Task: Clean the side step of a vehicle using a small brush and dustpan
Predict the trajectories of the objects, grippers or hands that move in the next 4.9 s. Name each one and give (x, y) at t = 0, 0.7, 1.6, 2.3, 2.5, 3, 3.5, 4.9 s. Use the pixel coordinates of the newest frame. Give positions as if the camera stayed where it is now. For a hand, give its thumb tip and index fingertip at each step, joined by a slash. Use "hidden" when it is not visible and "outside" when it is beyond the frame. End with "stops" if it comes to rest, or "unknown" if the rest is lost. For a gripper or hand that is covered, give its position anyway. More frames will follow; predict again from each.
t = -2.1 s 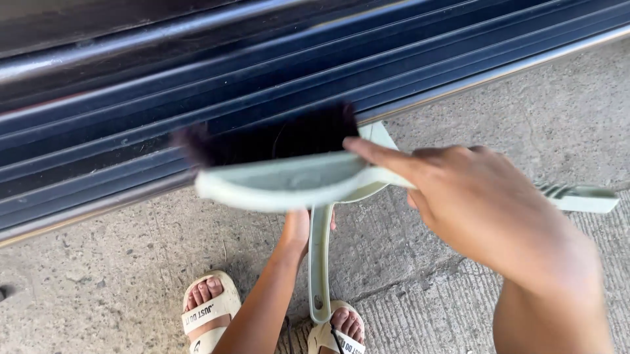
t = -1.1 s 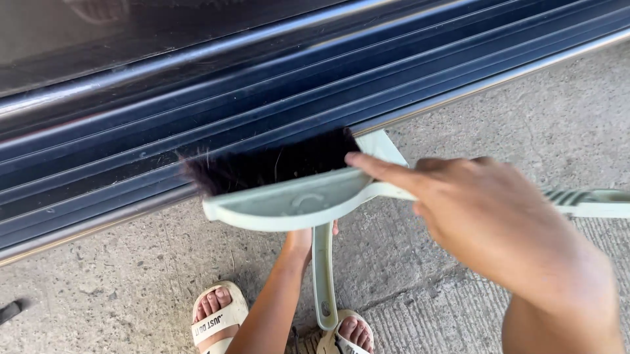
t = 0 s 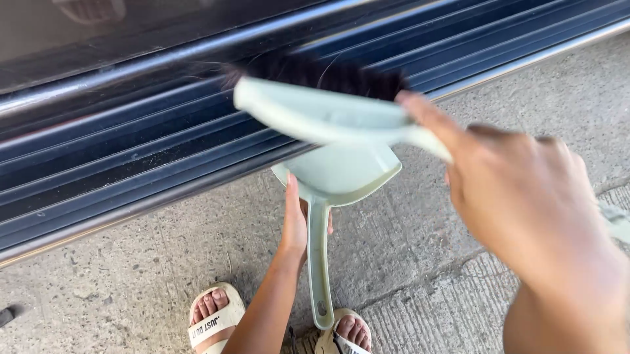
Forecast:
pale green hand brush with dark bristles: (343, 113) (330, 143) (335, 110) (306, 157) (316, 138) (310, 114) (330, 113) (379, 108)
pale green dustpan: (337, 177) (326, 186) (327, 175) (322, 190) (332, 186) (336, 180) (333, 175) (326, 172)
left hand: (292, 176)/(333, 191) (286, 173)/(329, 204) (283, 175)/(328, 198) (290, 180)/(322, 208) (286, 174)/(329, 209) (294, 183)/(338, 206) (290, 176)/(330, 193) (283, 175)/(326, 190)
right hand: (465, 161)/(414, 94) (441, 167)/(383, 128) (438, 154)/(392, 90) (407, 171)/(353, 135) (435, 161)/(373, 108) (412, 159)/(367, 95) (415, 157)/(377, 110) (455, 163)/(425, 110)

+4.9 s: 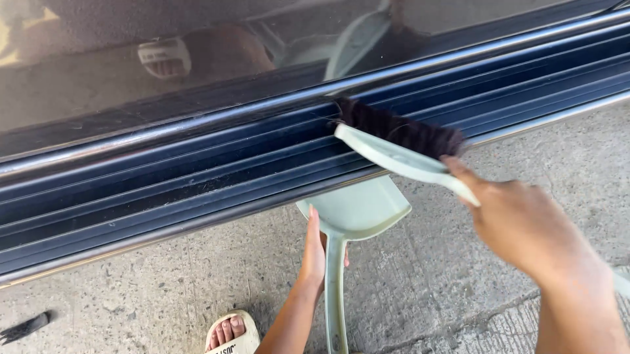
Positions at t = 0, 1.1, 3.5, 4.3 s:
pale green hand brush with dark bristles: (406, 155) (287, 194) (5, 298) outside
pale green dustpan: (352, 209) (358, 213) outside outside
left hand: (313, 209)/(351, 226) (314, 246)/(339, 266) outside outside
right hand: (477, 209)/(448, 159) (393, 196)/(324, 161) (46, 334)/(37, 315) outside

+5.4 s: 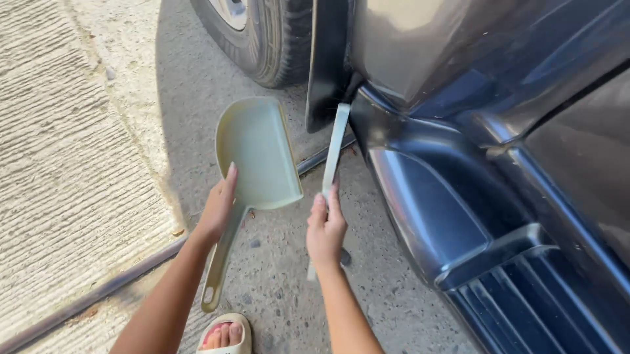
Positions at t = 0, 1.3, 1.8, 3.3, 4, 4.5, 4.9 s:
pale green hand brush with dark bristles: (334, 157) (322, 170) (315, 154) (329, 170) (307, 193) (314, 183) (307, 198)
pale green dustpan: (256, 162) (297, 150) (293, 140) (274, 138) (278, 149) (272, 142) (279, 160)
left hand: (245, 160)/(253, 181) (290, 154)/(303, 166) (277, 158)/(297, 163) (256, 155)/(278, 195) (258, 159)/(281, 199) (250, 163)/(274, 199) (257, 171)/(270, 216)
right hand: (320, 198)/(333, 178) (303, 203)/(317, 192) (295, 200)/(308, 185) (302, 226)/(296, 200) (293, 228)/(285, 223) (306, 233)/(298, 265) (293, 232)/(284, 244)

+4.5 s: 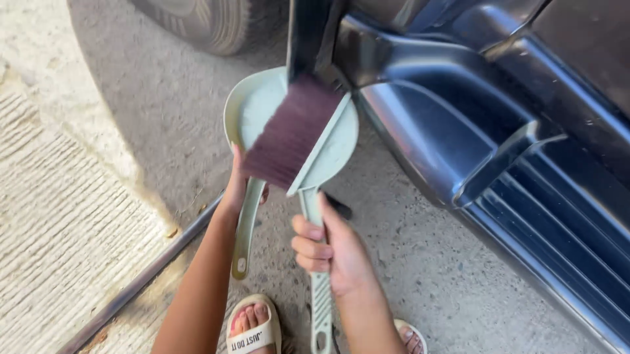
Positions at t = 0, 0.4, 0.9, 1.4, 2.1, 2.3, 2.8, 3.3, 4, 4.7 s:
pale green hand brush with dark bristles: (315, 149) (306, 169) (304, 103) (342, 138) (507, 92) (436, 132) (409, 166) (465, 178) (448, 177) (396, 170)
pale green dustpan: (251, 123) (264, 140) (291, 163) (280, 155) (297, 160) (314, 176) (321, 178) (333, 177) (334, 178) (325, 193)
left hand: (233, 151)/(267, 182) (244, 156)/(269, 199) (262, 160)/(290, 192) (257, 161)/(276, 207) (260, 165)/(284, 208) (284, 177)/(306, 194) (299, 182)/(328, 202) (305, 181)/(329, 209) (305, 178)/(320, 228) (301, 176)/(324, 222)
right hand: (319, 201)/(319, 235) (301, 207)/(295, 221) (339, 191)/(321, 172) (322, 191)/(313, 213) (413, 195)/(382, 173) (393, 186)/(370, 198) (371, 211)/(350, 222) (405, 219)/(371, 241) (404, 220)/(377, 226) (388, 219)/(366, 212)

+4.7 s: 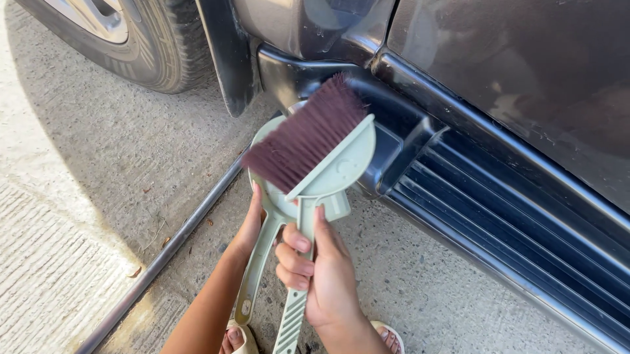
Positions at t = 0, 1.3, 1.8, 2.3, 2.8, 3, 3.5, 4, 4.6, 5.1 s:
pale green hand brush with dark bristles: (325, 164) (357, 133) (332, 182) (295, 228) (321, 201) (370, 139) (320, 180) (316, 178) (326, 136) (339, 180)
pale green dustpan: (281, 200) (292, 180) (303, 204) (308, 180) (309, 229) (311, 192) (312, 221) (313, 224) (301, 189) (292, 205)
left hand: (255, 186)/(283, 227) (250, 188)/(282, 232) (265, 188)/(294, 235) (270, 198)/(291, 244) (272, 195)/(297, 239) (271, 191)/(294, 246) (268, 191)/(292, 245) (271, 191)/(294, 244) (263, 187)/(299, 232) (257, 186)/(292, 229)
right hand: (325, 208)/(304, 205) (412, 218)/(409, 152) (392, 237)/(378, 182) (386, 272)/(347, 221) (407, 259)/(373, 200) (434, 232)/(420, 162) (415, 250)/(391, 195) (402, 244)/(377, 182) (385, 199)/(366, 144) (424, 213)/(380, 155)

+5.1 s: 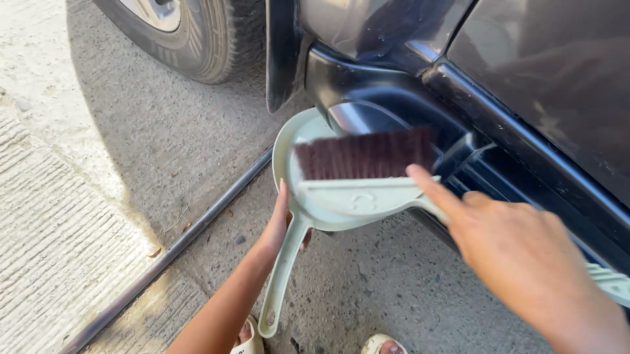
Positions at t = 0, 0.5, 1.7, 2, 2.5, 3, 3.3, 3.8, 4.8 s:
pale green hand brush with dark bristles: (369, 187) (444, 154) (517, 230) (465, 262) (436, 300) (444, 263) (459, 237) (465, 228) (364, 168)
pale green dustpan: (315, 206) (341, 196) (374, 234) (367, 232) (375, 234) (364, 253) (380, 248) (382, 247) (331, 215)
left hand: (283, 184)/(312, 231) (307, 188)/(323, 239) (343, 211)/(345, 262) (343, 209)/(346, 261) (341, 213)/(344, 267) (347, 214)/(347, 268) (362, 224)/(366, 231) (361, 228)/(370, 253) (308, 208)/(326, 217)
right hand: (455, 230)/(415, 167) (532, 228)/(515, 175) (621, 296)/(592, 240) (594, 321)/(531, 256) (580, 351)/(506, 280) (588, 340)/(520, 265) (585, 323)/(523, 242) (566, 295)/(523, 235) (456, 227)/(418, 182)

